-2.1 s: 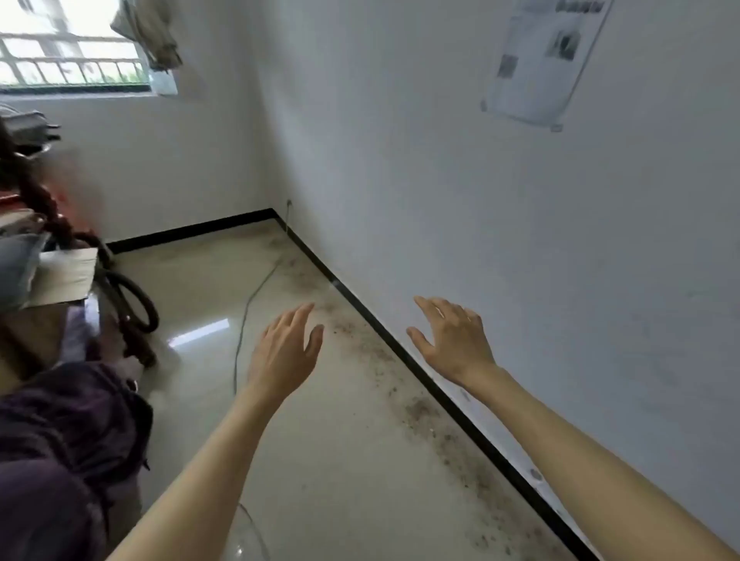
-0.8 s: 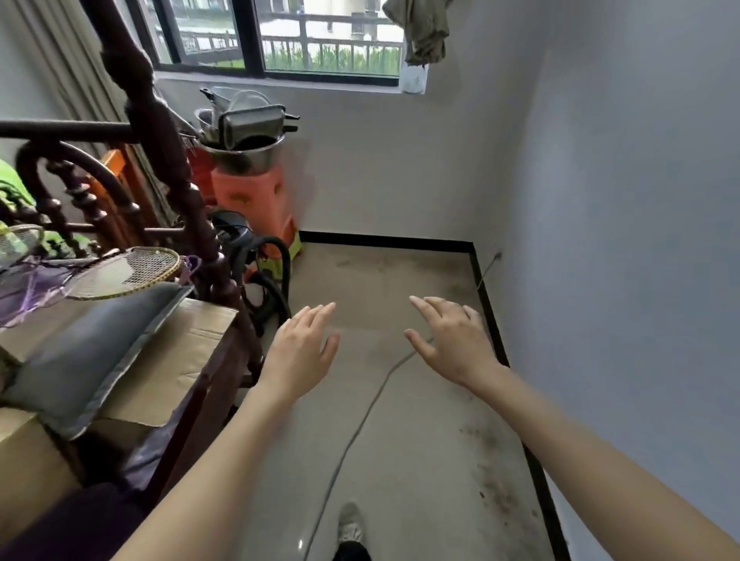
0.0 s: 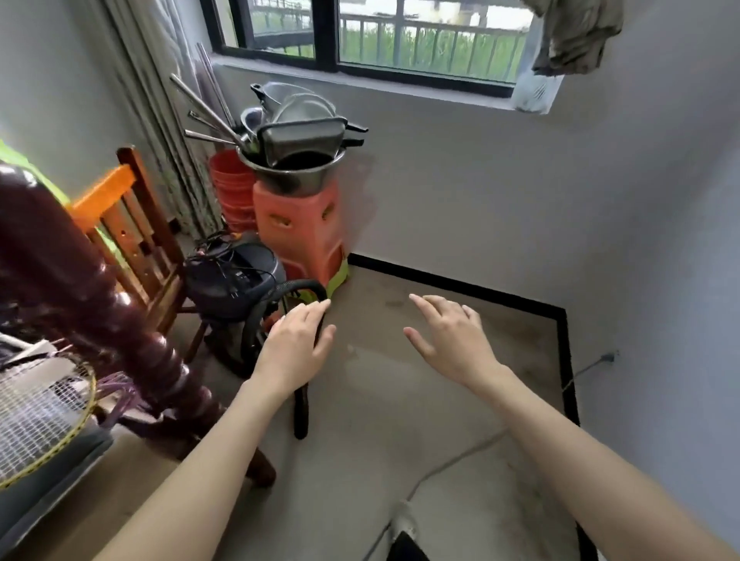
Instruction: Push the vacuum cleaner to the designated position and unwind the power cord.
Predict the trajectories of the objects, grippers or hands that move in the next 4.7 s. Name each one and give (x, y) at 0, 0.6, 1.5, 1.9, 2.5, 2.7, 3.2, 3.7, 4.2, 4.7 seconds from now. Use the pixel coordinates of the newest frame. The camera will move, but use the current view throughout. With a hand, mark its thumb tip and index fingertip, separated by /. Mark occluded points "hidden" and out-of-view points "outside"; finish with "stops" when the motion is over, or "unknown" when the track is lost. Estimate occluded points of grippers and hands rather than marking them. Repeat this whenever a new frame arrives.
grey canister vacuum cleaner: (234, 281) (234, 281) (234, 281) (234, 281) (255, 286) (267, 294) (293, 309) (304, 320) (308, 322) (329, 323)
black power cord with plug: (225, 252) (225, 252) (225, 252) (225, 252) (230, 262) (240, 269) (266, 285) (277, 295) (281, 297) (302, 299)
black ribbed vacuum hose: (295, 289) (295, 289) (295, 289) (295, 289) (321, 362) (338, 365) (364, 380) (373, 396) (380, 394) (416, 397)
left hand: (330, 328)/(324, 299) (297, 249)/(285, 233) (237, 256)/(228, 249) (237, 257)/(222, 250) (261, 274)/(240, 265) (277, 281)/(253, 273) (310, 298)/(279, 291) (313, 325)/(289, 299) (311, 322)/(290, 301) (327, 320)/(309, 301)
right hand: (407, 326)/(413, 290) (348, 234)/(342, 215) (257, 244)/(252, 234) (243, 256)/(237, 244) (260, 268)/(254, 254) (273, 275)/(265, 260) (307, 285)/(290, 276) (303, 298)/(306, 315) (297, 295)/(306, 316) (317, 298)/(329, 318)

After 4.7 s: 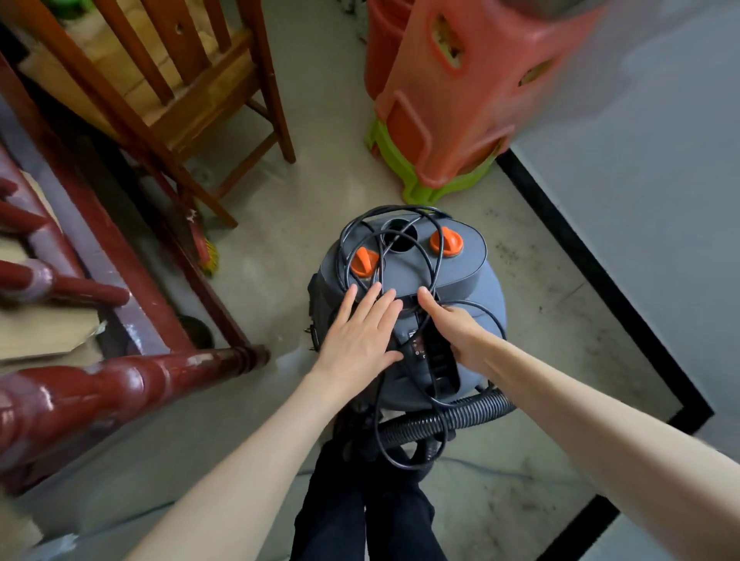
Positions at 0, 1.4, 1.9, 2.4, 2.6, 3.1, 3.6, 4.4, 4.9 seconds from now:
grey canister vacuum cleaner: (407, 315) outside outside outside outside outside outside outside outside
black power cord with plug: (391, 257) outside outside outside outside outside outside outside outside
black ribbed vacuum hose: (451, 416) outside outside outside outside outside outside outside outside
left hand: (404, 344)/(398, 286) outside outside outside outside outside outside outside outside
right hand: (413, 285)/(412, 313) outside outside outside outside outside outside outside outside

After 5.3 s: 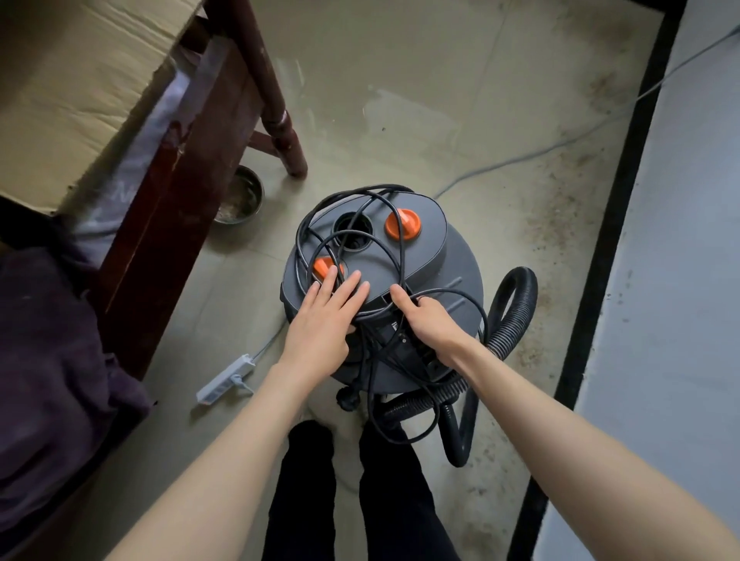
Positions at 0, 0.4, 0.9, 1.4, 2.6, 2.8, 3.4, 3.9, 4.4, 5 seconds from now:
grey canister vacuum cleaner: (384, 291) (380, 297) (354, 327) (341, 333) (383, 294) (390, 278) stops
black power cord with plug: (353, 245) (351, 246) (344, 281) (325, 293) (379, 239) (393, 218) (400, 200) (402, 209) (413, 224) (434, 263)
black ribbed vacuum hose: (451, 389) (430, 402) (357, 447) (330, 451) (372, 405) (385, 386) (441, 368) stops
left hand: (341, 319)/(364, 269) (338, 314)/(361, 274) (307, 328)/(340, 300) (276, 346)/(306, 311) (355, 290)/(346, 233) (368, 269)/(357, 212) (374, 252)/(366, 192) (386, 234)/(367, 195) (371, 240)/(336, 183) (392, 274)/(382, 283)
right hand: (389, 283)/(387, 315) (384, 287)/(378, 318) (353, 326)/(347, 347) (332, 350)/(341, 352) (386, 280)/(380, 318) (400, 258)/(392, 294) (414, 190)/(470, 147) (428, 183)/(455, 165) (460, 195)/(471, 194) (498, 222)/(503, 223)

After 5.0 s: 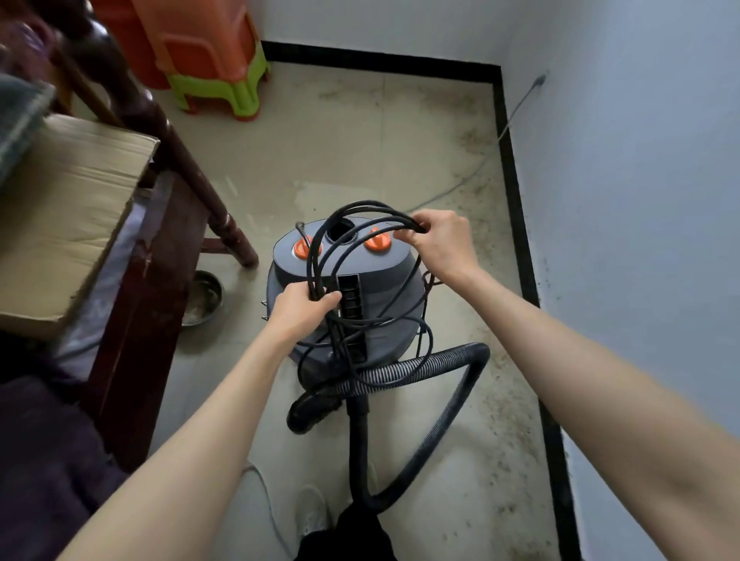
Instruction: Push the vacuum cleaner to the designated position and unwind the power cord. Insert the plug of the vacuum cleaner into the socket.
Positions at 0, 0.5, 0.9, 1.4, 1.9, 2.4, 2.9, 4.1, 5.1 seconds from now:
black power cord with plug: (364, 272) (334, 293) (411, 297) (564, 331) (724, 395) outside outside outside outside
left hand: (338, 290)/(334, 301) (299, 270)/(293, 278) (385, 269)/(369, 268) (568, 295)/(541, 274) (668, 322)/(657, 288) (624, 386)/(606, 392) outside unknown
right hand: (395, 229)/(400, 231) (421, 285)/(434, 261) (452, 303)/(476, 198) (558, 310)/(562, 259) (708, 350)/(716, 362) outside outside outside outside

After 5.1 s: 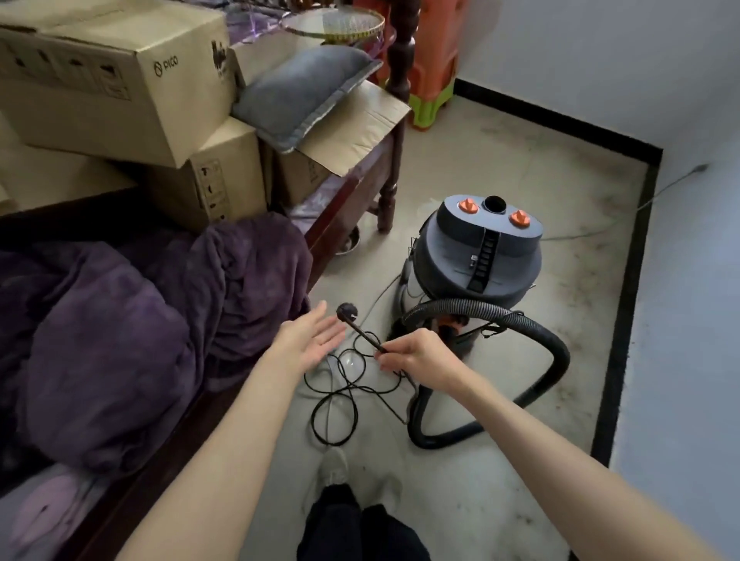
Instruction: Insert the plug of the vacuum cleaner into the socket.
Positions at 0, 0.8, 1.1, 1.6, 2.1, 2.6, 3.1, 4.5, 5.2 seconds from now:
black power cord with plug: (350, 376) (343, 386) (341, 387) (343, 389) (350, 391) (368, 404) stops
left hand: (328, 308)/(329, 313) (345, 359)/(346, 351) (335, 357)/(336, 350) (304, 356)/(301, 347) (318, 356)/(315, 354) (316, 360)/(317, 364) (317, 359)/(317, 364) (320, 372)/(315, 368) (304, 367)/(299, 361)
right hand: (379, 360)/(374, 363) (352, 346)/(352, 354) (337, 349)/(343, 356) (337, 359)/(342, 367) (329, 354)/(328, 357) (340, 370)/(337, 369) (330, 366)/(334, 370) (326, 369)/(325, 371) (320, 370)/(319, 368)

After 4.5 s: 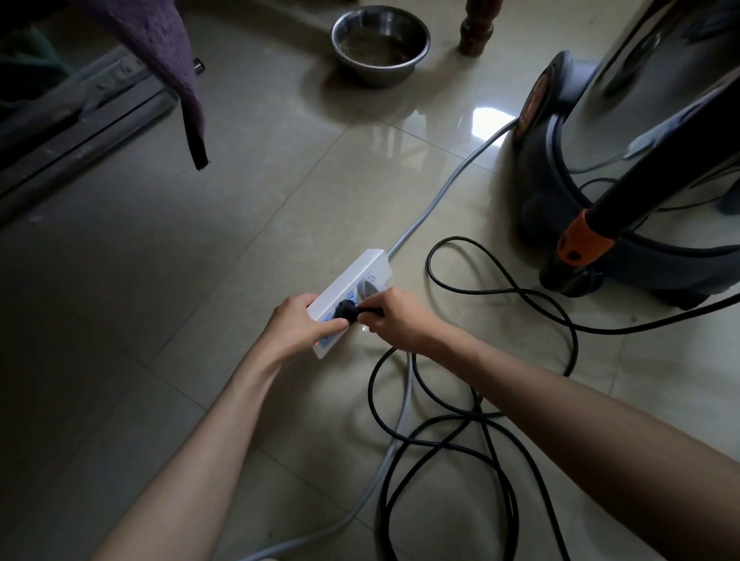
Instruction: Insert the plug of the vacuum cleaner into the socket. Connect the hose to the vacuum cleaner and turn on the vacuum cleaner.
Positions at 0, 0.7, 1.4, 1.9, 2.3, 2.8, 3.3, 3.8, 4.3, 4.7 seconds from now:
black power cord with plug: (468, 411) (466, 411) (462, 421) (462, 421) (462, 421) (462, 421) (462, 421) (462, 421) (634, 366) outside
black ribbed vacuum hose: (665, 156) (665, 156) (665, 156) (665, 156) (665, 156) (665, 156) (665, 156) outside outside outside
white power strip: (347, 301) (319, 284) (351, 248) stops
left hand: (346, 320)/(330, 310) (302, 308)/(289, 293) (528, 185)/(442, 70) unknown
right hand: (363, 310)/(358, 317) (344, 314)/(341, 311) outside unknown

